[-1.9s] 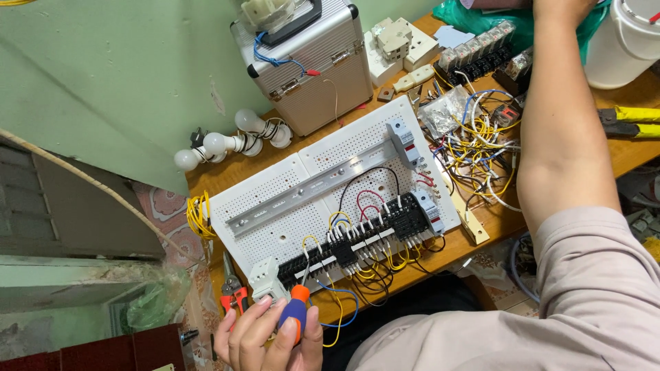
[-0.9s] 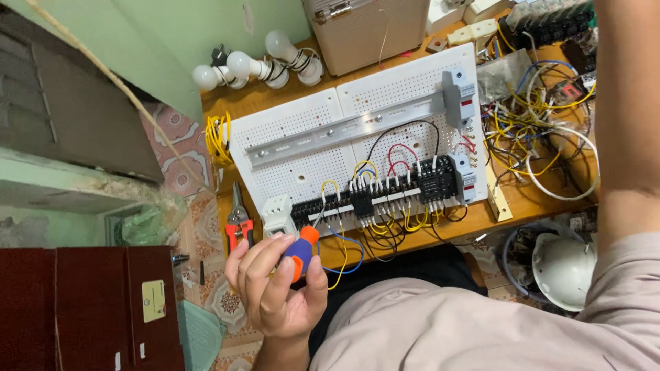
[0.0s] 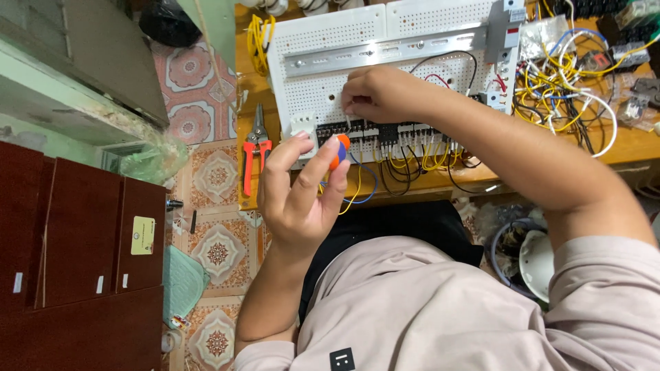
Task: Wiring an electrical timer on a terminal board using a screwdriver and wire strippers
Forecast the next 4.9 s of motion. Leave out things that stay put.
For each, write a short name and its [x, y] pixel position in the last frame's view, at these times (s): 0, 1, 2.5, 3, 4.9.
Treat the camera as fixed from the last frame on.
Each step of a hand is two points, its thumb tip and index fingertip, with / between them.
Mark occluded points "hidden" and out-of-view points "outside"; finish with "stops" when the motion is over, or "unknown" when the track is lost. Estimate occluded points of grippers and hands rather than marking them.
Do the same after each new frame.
orange and blue screwdriver: [339, 144] [343, 151] [375, 233] [361, 211] [387, 226]
left hand: [340, 163]/[333, 144] [335, 162]/[341, 147] [365, 223]/[355, 181] [348, 203]/[335, 170] [377, 229]/[368, 193]
right hand: [352, 110]/[347, 111] [354, 111]/[349, 112] [434, 228]/[431, 230] [459, 226]/[454, 227] [593, 30]/[597, 52]

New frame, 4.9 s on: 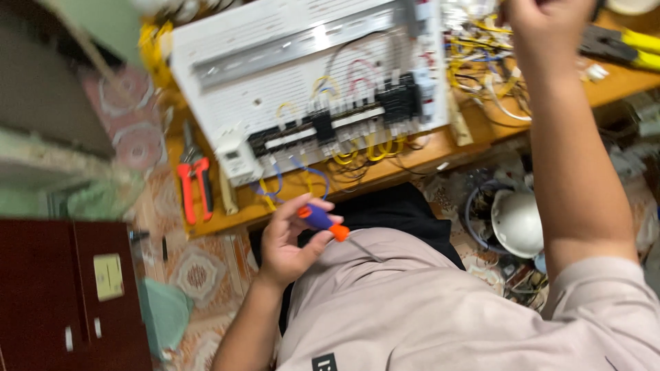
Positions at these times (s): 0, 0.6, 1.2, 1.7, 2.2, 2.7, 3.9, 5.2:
orange and blue screwdriver: [337, 231] [311, 234] [217, 179] [207, 158] [232, 158] [234, 158] [239, 158] [222, 155]
short yellow jumper wire with white ends: hidden [252, 106] [242, 103] stops
left hand: [327, 236]/[311, 200] [304, 238]/[292, 206] [224, 209]/[163, 198] [214, 193]/[169, 181] [247, 194]/[232, 188] [242, 201]/[238, 192] [260, 212]/[258, 191] [247, 187]/[215, 177]
right hand: outside/[519, 10] [253, 113]/[234, 102] [247, 111]/[231, 104] [247, 115]/[231, 106] [246, 114]/[232, 107] stops

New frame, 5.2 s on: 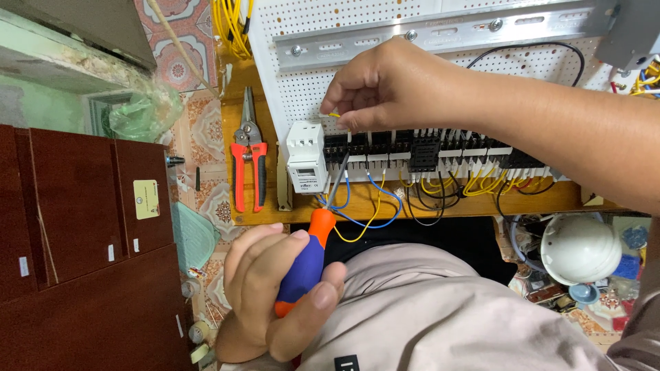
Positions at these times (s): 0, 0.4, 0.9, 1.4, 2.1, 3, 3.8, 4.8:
orange and blue screwdriver: [320, 228] [317, 225] [321, 217] [318, 221] [327, 226] [297, 273] [289, 270] [293, 282]
left hand: [340, 265]/[321, 293] [345, 261]/[328, 291] [317, 281]/[322, 275] [331, 283]/[309, 262] [351, 327]/[325, 268] [276, 333]/[250, 330] [265, 316]/[252, 283] [268, 330]/[254, 296]
right hand: [340, 129]/[326, 113] [342, 129]/[330, 114] [342, 128]/[319, 116] [341, 126]/[328, 111] [344, 126]/[347, 113] [351, 124]/[357, 107] [352, 125]/[355, 106] [356, 123]/[351, 100]

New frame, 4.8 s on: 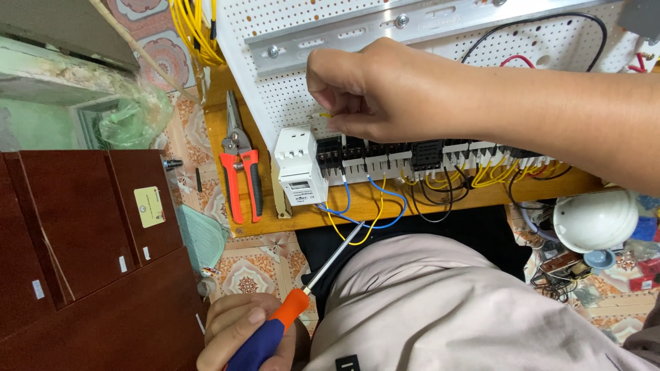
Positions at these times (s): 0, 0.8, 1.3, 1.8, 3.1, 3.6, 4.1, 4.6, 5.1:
orange and blue screwdriver: [292, 307] [298, 306] [294, 311] [327, 263] [329, 249] [337, 249] stops
left hand: [269, 366]/[253, 326] outside/[258, 331] [301, 313]/[258, 336] [357, 332]/outside [322, 337]/[307, 352] [378, 357]/[324, 366] [356, 352]/outside [347, 337]/[315, 363] [327, 321]/outside
right hand: [343, 128]/[334, 105] [341, 133]/[327, 108] [335, 139]/[321, 115] [338, 138]/[323, 117] [338, 134]/[325, 115] [338, 134]/[326, 115] [338, 133]/[325, 114] [339, 134]/[325, 115] [339, 133]/[320, 116]

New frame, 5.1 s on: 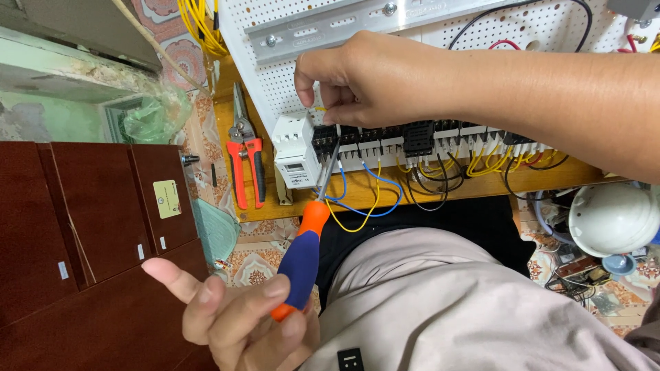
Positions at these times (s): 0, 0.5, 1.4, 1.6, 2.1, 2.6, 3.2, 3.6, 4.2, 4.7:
orange and blue screwdriver: [313, 218] [318, 223] [325, 231] [319, 232] [289, 247] [294, 232] [288, 236] [300, 232] [321, 220] [317, 224]
short yellow jumper wire with white ends: [320, 107] [322, 103] [328, 123] [328, 125] [324, 129] [324, 129] [325, 129] hidden hidden hidden
left hand: [306, 286]/[301, 326] [303, 340]/[323, 325] [330, 314]/[326, 327] [319, 294]/[325, 336] [295, 325]/[279, 356] [309, 290]/[289, 320] [300, 302]/[279, 290] [304, 332]/[323, 300] [364, 306]/[365, 296] [360, 321]/[344, 303]
right hand: [332, 120]/[313, 103] [327, 118]/[309, 97] [341, 115]/[322, 121] [345, 115]/[321, 123] [338, 117]/[322, 127] [340, 116]/[324, 128] [339, 118]/[322, 130] [339, 115]/[331, 125] [331, 117]/[312, 118] [332, 123]/[315, 122]

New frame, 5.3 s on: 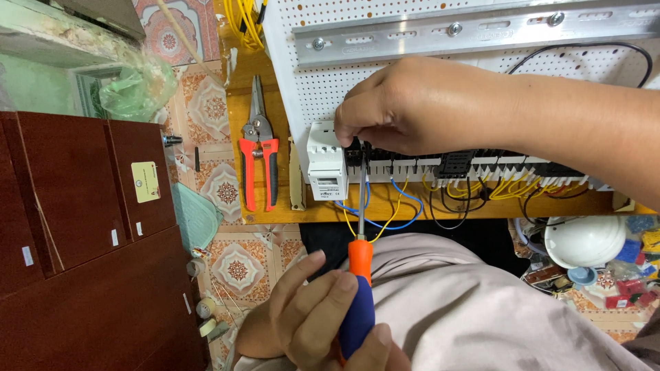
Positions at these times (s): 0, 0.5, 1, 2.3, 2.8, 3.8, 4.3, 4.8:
orange and blue screwdriver: [360, 259] [371, 261] [373, 263] [363, 263] [362, 260] [349, 263] [351, 250] [345, 244]
left hand: [398, 367]/[388, 329] [400, 343]/[418, 334] [401, 364]/[403, 334] [418, 362]/[392, 334] [410, 369]/[397, 329] outside/[345, 308] [368, 299]/[330, 265] [340, 338]/[332, 353]

